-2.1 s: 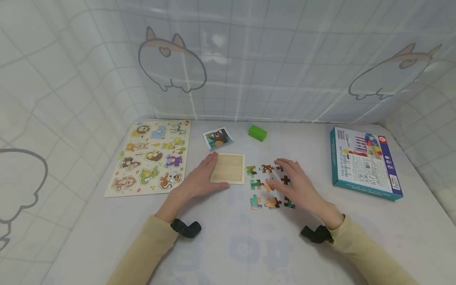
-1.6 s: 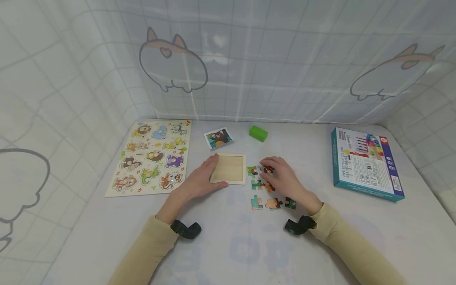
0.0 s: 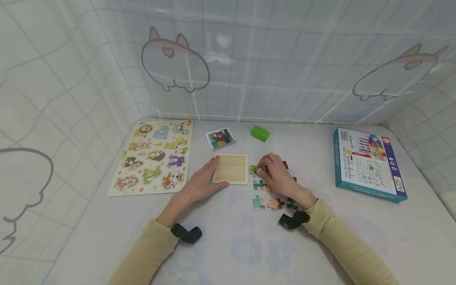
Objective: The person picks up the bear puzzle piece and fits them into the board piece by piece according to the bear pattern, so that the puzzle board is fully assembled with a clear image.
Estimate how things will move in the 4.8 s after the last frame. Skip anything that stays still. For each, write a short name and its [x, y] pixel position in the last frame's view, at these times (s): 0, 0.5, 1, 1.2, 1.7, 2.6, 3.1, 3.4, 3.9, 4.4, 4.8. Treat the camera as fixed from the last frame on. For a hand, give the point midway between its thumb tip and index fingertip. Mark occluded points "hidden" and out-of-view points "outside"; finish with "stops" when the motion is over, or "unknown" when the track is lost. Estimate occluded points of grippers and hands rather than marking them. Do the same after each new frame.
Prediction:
light green corner puzzle piece: [254, 169] [248, 166] [235, 163] [228, 163] [221, 161] stops
right hand: [252, 171] [247, 167] [232, 164] [226, 163] [220, 161] [219, 158] [219, 158] [219, 158] [218, 160] [219, 160] [228, 162]

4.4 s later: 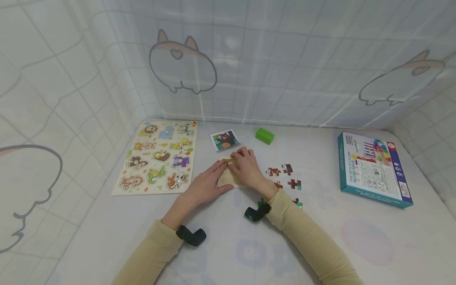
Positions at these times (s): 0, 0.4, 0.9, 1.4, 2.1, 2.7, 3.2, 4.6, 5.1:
right hand: [223, 161] [233, 164] [256, 174] [271, 170] [271, 172] [271, 173] [272, 173] [274, 170] [273, 169]

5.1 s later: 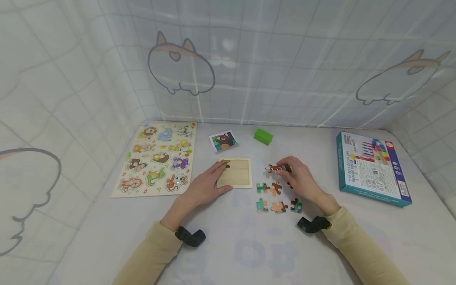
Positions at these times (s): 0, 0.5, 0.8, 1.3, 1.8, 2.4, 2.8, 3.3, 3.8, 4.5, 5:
brown bear-face puzzle piece: [274, 168] [264, 169] [251, 169] [237, 166] [231, 162] [232, 163] [233, 163] stops
right hand: [272, 169] [261, 170] [248, 170] [234, 166] [228, 162] stops

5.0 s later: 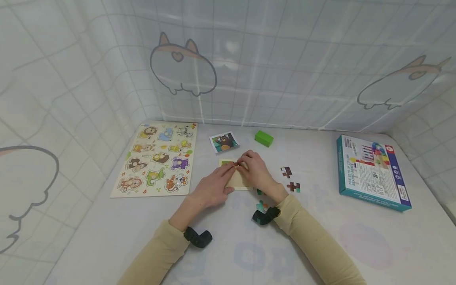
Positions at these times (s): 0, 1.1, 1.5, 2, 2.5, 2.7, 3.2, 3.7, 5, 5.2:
right hand: [231, 166] [235, 165] [255, 171] [277, 173] [288, 173] stops

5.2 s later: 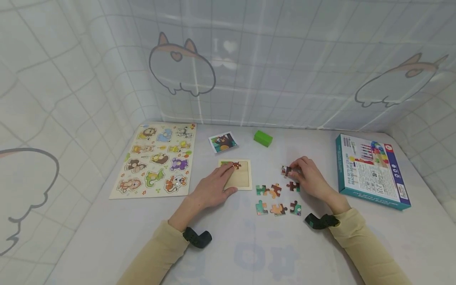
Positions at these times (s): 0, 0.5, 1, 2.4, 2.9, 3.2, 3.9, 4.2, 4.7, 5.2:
dark brown corner puzzle piece: [286, 170] [282, 169] [266, 172] [245, 165] stops
right hand: [285, 172] [281, 171] [263, 174] [242, 165] [240, 166] [240, 166] [239, 167] [239, 168] [239, 167] [242, 165]

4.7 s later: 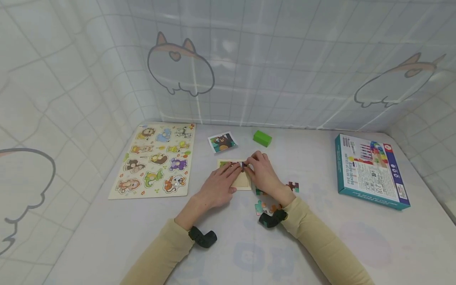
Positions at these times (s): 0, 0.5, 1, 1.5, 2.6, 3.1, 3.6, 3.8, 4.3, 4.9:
teal and green edge puzzle piece: [259, 192] [259, 192] [259, 192] [259, 192] [259, 189] [258, 189] [259, 189] [259, 189] [258, 187] [248, 182]
right hand: [239, 167] [241, 165] [254, 176] [255, 189] [256, 192] [256, 192] [256, 191] [256, 191] [257, 190] [245, 182]

